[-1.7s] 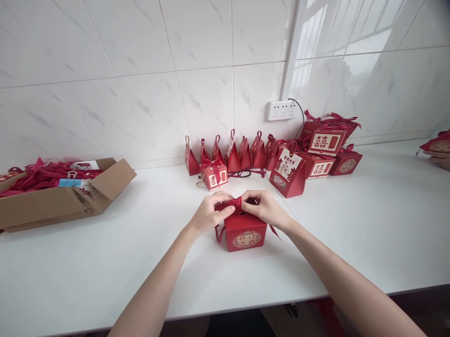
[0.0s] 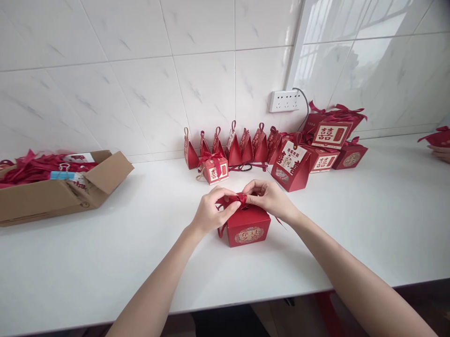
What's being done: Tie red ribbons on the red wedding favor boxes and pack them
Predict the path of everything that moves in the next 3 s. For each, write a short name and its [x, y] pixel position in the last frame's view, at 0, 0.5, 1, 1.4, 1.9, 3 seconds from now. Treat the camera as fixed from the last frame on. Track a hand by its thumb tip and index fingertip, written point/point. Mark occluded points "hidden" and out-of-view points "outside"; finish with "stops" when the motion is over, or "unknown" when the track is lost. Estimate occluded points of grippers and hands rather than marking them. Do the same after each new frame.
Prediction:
left hand: [238, 202]/[236, 200] [244, 201]/[242, 200] [243, 200]/[241, 203] [242, 200]/[235, 207] [242, 201]/[230, 206] [237, 209]/[231, 210]
right hand: [240, 199]/[244, 196] [244, 198]/[245, 199] [245, 194]/[245, 198] [246, 196]/[247, 198] [250, 208]/[250, 207] [261, 202]/[260, 207]

